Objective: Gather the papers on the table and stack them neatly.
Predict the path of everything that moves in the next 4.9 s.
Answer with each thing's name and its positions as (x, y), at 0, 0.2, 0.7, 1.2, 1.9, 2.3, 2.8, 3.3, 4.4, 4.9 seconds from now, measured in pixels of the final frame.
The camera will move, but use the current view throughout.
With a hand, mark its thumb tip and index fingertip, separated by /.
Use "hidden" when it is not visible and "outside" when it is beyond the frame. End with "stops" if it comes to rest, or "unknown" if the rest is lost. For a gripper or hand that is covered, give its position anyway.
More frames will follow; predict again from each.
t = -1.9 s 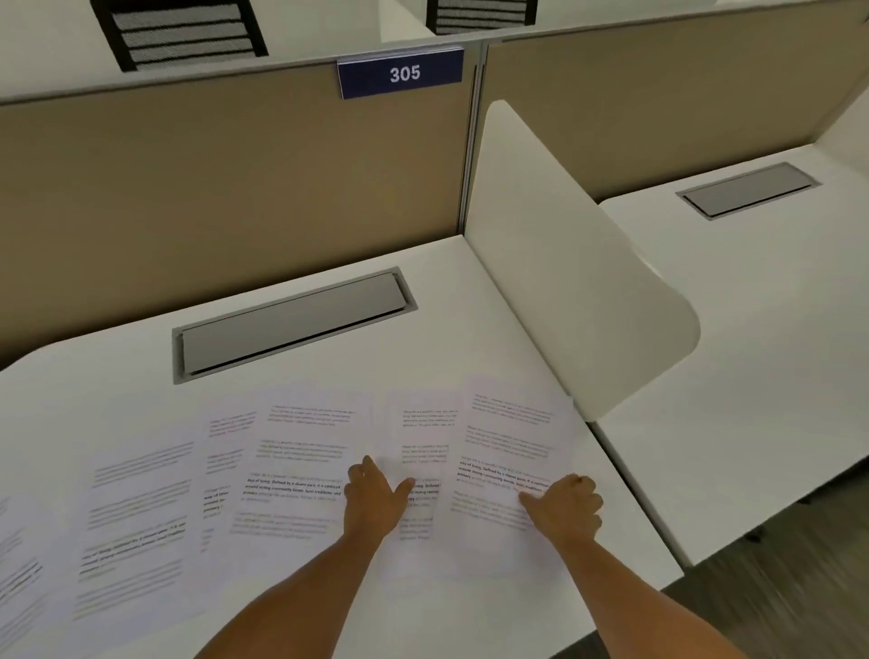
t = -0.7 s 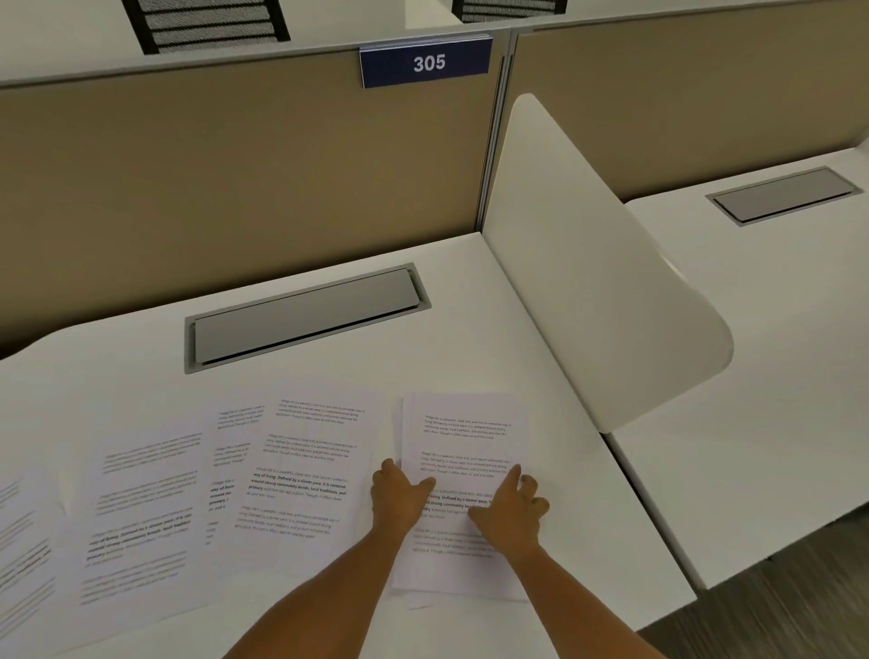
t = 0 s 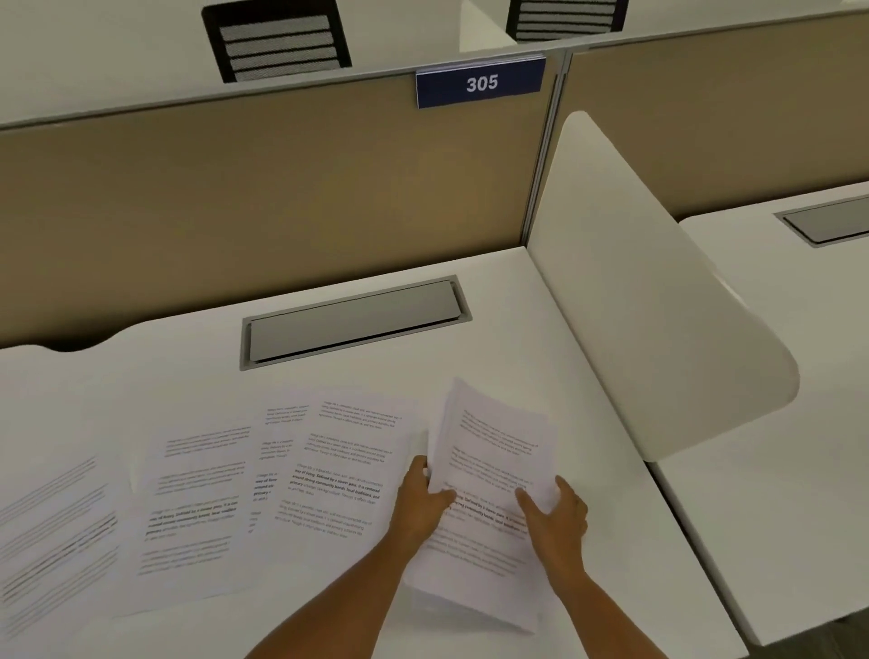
stack of printed papers: (485, 503) (482, 486) (405, 483) (346, 491) (326, 486) (320, 480) (309, 479) (271, 493) (221, 509) (192, 515)
printed paper sheet: (272, 469) (272, 469) (272, 469) (272, 469) (259, 443) (253, 443) hidden hidden hidden hidden
left hand: (456, 491)/(446, 465) (454, 475)/(442, 452) (367, 460)/(356, 436) (303, 483)/(306, 471) (283, 475)/(265, 467) (279, 475)/(263, 465) (268, 475)/(241, 455) (225, 483)/(224, 466) (168, 503)/(165, 483) (126, 515)/(107, 479)
right hand: (516, 494)/(555, 480) (509, 472)/(539, 463) (442, 492)/(446, 478) (371, 491)/(395, 486) (341, 475)/(380, 452) (332, 469)/(369, 441) (333, 468)/(339, 453) (294, 485)/(308, 461) (242, 497)/(258, 479) (205, 509)/(260, 473)

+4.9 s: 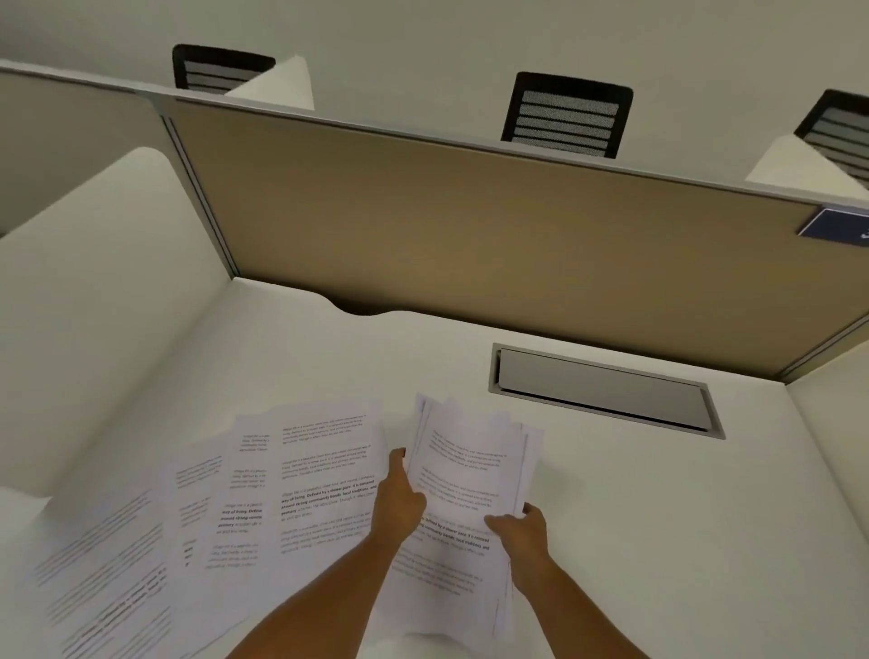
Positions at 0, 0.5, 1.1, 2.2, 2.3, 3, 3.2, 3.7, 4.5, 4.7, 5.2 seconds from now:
stack of printed papers: (456, 519) (435, 553) (338, 534) (310, 508) (308, 511) (297, 514) (300, 517) (289, 516) (248, 536) (248, 533) (256, 531)
printed paper sheet: (244, 503) (244, 503) (244, 503) (238, 465) (238, 467) hidden hidden hidden hidden hidden hidden
left hand: (417, 494)/(404, 452) (389, 543)/(373, 514) (291, 524)/(288, 499) (264, 494)/(256, 491) (262, 498)/(255, 495) (257, 497)/(234, 480) (270, 490)/(241, 469) (238, 520)/(242, 496) (189, 540)/(185, 517) (189, 539)/(175, 524) (195, 538)/(176, 525)
right hand: (482, 523)/(518, 508) (470, 553)/(474, 528) (378, 521)/(378, 497) (332, 486)/(357, 470) (331, 488)/(361, 469) (330, 513)/(346, 488) (325, 516)/(351, 486) (316, 501)/(335, 484) (271, 514)/(278, 492) (261, 505)/(268, 485) (280, 493)/(304, 472)

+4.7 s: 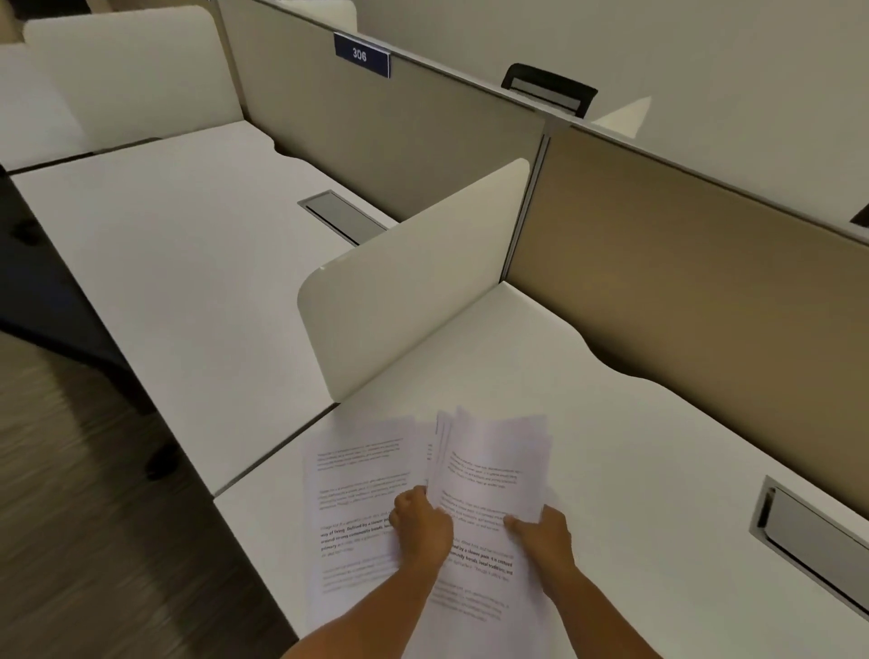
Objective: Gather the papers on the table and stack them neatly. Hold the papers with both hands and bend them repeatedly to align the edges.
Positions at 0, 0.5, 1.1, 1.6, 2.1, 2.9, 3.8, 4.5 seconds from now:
stack of printed papers: (481, 538) (477, 534) (469, 535) (396, 528) (388, 530) (419, 526) outside outside
left hand: (433, 510)/(420, 486) (432, 509)/(417, 486) (436, 499)/(431, 485) (356, 495)/(351, 476) (349, 501)/(337, 498) (385, 503)/(378, 485) outside/(685, 644) outside
right hand: (505, 521)/(510, 504) (508, 513)/(526, 503) (499, 518)/(505, 495) (437, 498)/(440, 478) (427, 495)/(425, 487) (457, 507)/(459, 488) outside outside

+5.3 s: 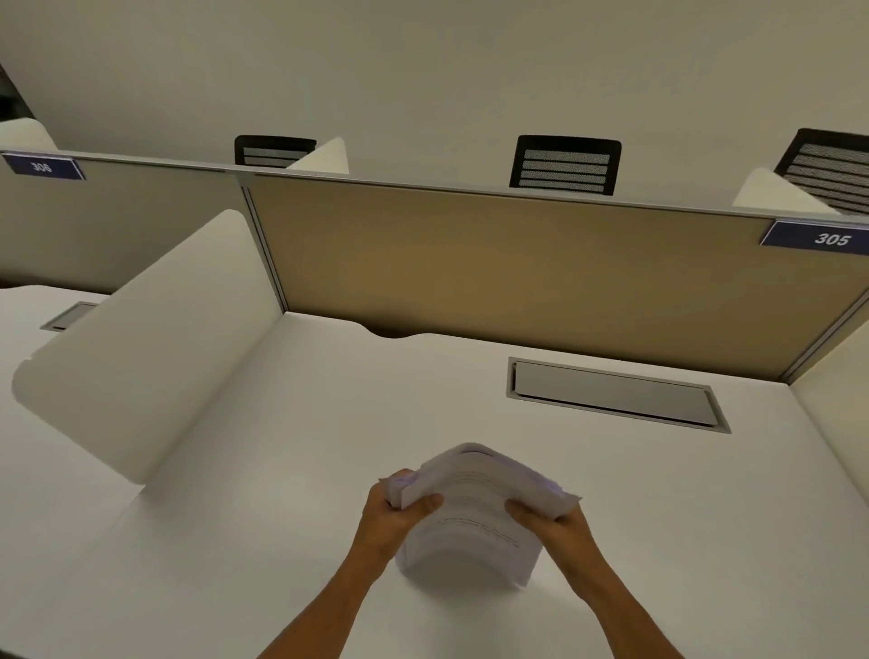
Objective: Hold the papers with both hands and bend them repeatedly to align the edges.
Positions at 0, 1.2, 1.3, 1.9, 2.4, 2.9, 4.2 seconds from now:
stack of printed papers: (472, 514) (482, 516) (485, 514) (488, 528) (492, 524) (493, 521) (492, 502)
left hand: (442, 498)/(433, 482) (455, 504)/(445, 490) (452, 494)/(442, 482) (462, 519)/(453, 506) (461, 529)/(458, 520) (448, 552)/(451, 548) (432, 468)/(435, 466)
right hand: (508, 504)/(509, 470) (505, 522)/(508, 496) (508, 517)/(512, 490) (507, 536)/(509, 509) (515, 534)/(514, 519) (508, 547)/(505, 550) (576, 510)/(573, 504)

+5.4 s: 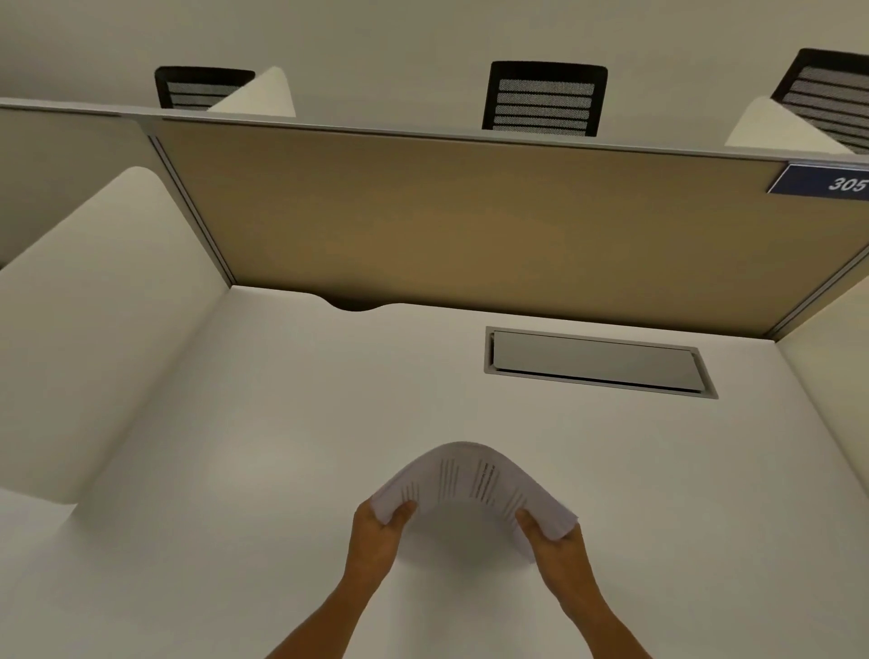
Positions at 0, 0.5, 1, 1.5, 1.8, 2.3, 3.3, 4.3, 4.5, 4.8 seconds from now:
stack of printed papers: (466, 478) (462, 476) (464, 470) (465, 473) (461, 487) (462, 487) (477, 500) (486, 519) (485, 528) (482, 529)
left hand: (411, 502)/(406, 482) (404, 500)/(398, 483) (408, 504)/(413, 483) (402, 512)/(412, 495) (403, 522)/(399, 502) (388, 502)/(368, 474) (443, 477)/(443, 464) (454, 511)/(452, 489) (451, 528)/(448, 498) (445, 534)/(448, 505)
right hand: (519, 510)/(516, 513) (517, 510)/(522, 503) (520, 518)/(516, 504) (519, 519)/(515, 506) (521, 525)/(520, 507) (530, 485)/(519, 487) (543, 488)/(531, 462) (521, 516)/(520, 493) (518, 526)/(516, 510) (516, 535)/(512, 520)

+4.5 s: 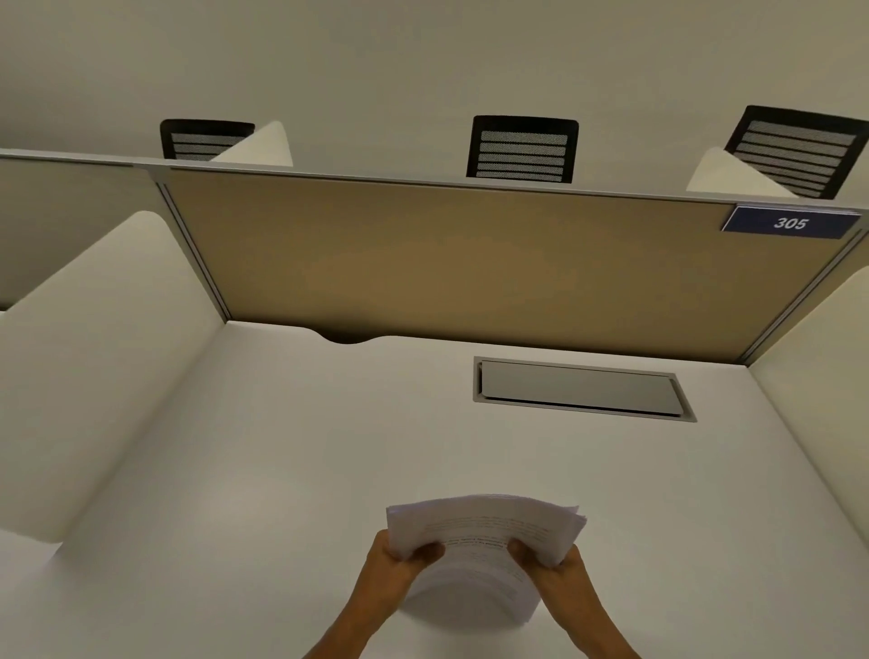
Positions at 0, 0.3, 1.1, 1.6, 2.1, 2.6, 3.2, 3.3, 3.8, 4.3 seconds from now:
stack of printed papers: (475, 549) (473, 550) (476, 542) (466, 531) (485, 538) (463, 518) (458, 509) (456, 508) (455, 522) (459, 522)
left hand: (442, 550)/(439, 520) (437, 557)/(439, 527) (434, 566)/(435, 535) (428, 541)/(422, 515) (435, 470)/(438, 460) (399, 500)/(407, 496) (393, 520)/(397, 514) (396, 525)/(394, 513) (395, 536)/(381, 501) (400, 542)/(392, 512)
right hand: (508, 546)/(505, 529) (506, 556)/(501, 540) (505, 561)/(505, 534) (503, 552)/(500, 551) (509, 516)/(505, 512) (546, 502)/(536, 495) (524, 529)/(519, 532) (522, 536)/(516, 533) (519, 542)/(519, 533) (523, 542)/(524, 534)

